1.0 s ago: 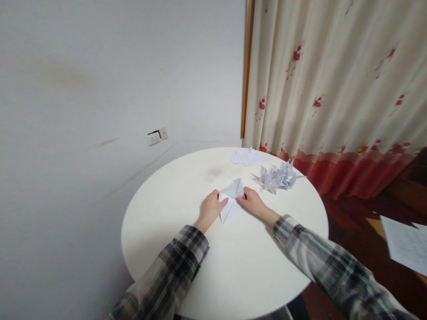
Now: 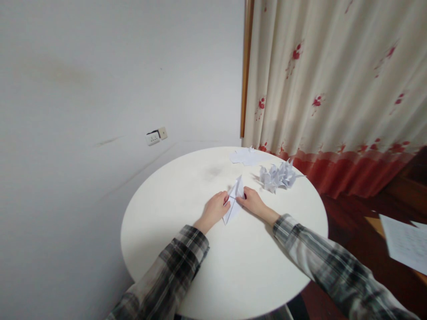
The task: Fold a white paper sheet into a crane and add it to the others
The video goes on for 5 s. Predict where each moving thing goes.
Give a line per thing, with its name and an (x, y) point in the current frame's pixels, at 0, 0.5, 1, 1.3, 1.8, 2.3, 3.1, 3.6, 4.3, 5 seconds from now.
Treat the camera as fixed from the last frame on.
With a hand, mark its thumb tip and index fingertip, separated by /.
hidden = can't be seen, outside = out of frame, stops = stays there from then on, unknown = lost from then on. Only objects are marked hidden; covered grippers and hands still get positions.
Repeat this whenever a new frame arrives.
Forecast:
left hand: (227, 203)/(227, 204) (233, 202)/(231, 204) (232, 205)/(236, 203) (232, 205)/(238, 203) (234, 206)/(238, 205) (235, 207)/(238, 206) (238, 221)/(241, 205) (240, 226)/(242, 205) (230, 204)/(229, 195) (231, 203)/(230, 195)

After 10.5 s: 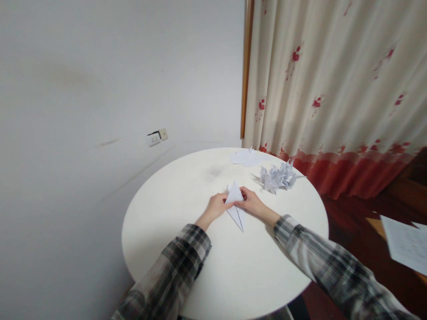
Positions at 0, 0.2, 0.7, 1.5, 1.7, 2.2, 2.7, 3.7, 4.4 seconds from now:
right hand: (235, 204)/(235, 195) (234, 202)/(234, 200) stops

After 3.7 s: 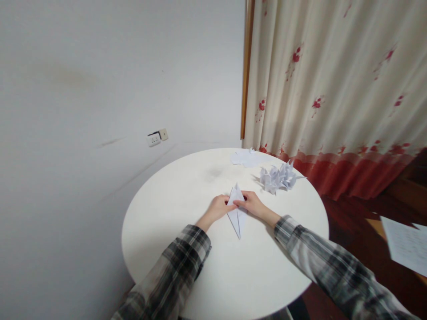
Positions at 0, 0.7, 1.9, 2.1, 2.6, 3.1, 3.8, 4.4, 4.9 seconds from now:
left hand: (236, 206)/(234, 208) (234, 207)/(233, 205) (237, 206)/(235, 201) (235, 203)/(234, 205) (235, 200)/(232, 202) (236, 199)/(232, 200) (236, 198)/(233, 198) (235, 194)/(235, 195) (238, 194)/(238, 194)

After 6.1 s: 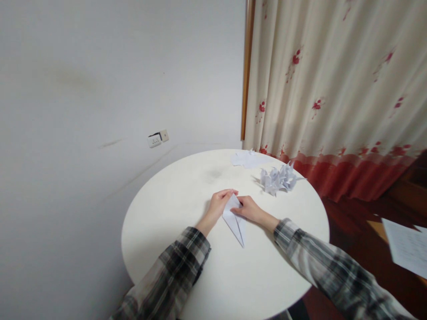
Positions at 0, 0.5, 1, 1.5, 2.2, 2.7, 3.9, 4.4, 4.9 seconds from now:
left hand: (233, 192)/(237, 194) (234, 195)/(233, 193) (236, 200)/(232, 198) (236, 202)/(232, 199) (234, 206)/(229, 205) (232, 209)/(233, 206) (234, 211)/(237, 209) (232, 208)/(237, 208) (231, 207)/(235, 208)
right hand: (233, 210)/(234, 210) (232, 213)/(231, 211) (232, 212)/(232, 207) (233, 210)/(234, 206) (233, 209)/(235, 202) (234, 209)/(235, 200) (238, 201)/(236, 191) (238, 200)/(234, 198) (240, 203)/(234, 204)

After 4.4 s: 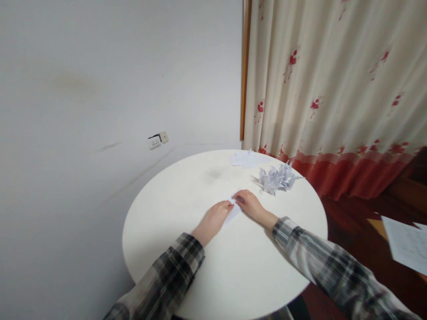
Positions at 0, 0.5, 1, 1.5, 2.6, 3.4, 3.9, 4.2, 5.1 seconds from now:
left hand: (231, 209)/(236, 210) (230, 209)/(233, 210) (224, 211)/(235, 207) (226, 210)/(235, 209) (224, 212)/(234, 208) (228, 210)/(230, 207) (225, 210)/(227, 204) (225, 211)/(226, 204) (225, 211)/(229, 207)
right hand: (237, 202)/(233, 200) (239, 205)/(233, 206) (234, 207)/(232, 202) (234, 207)/(232, 201) (239, 210)/(232, 206) (238, 216)/(231, 208) stops

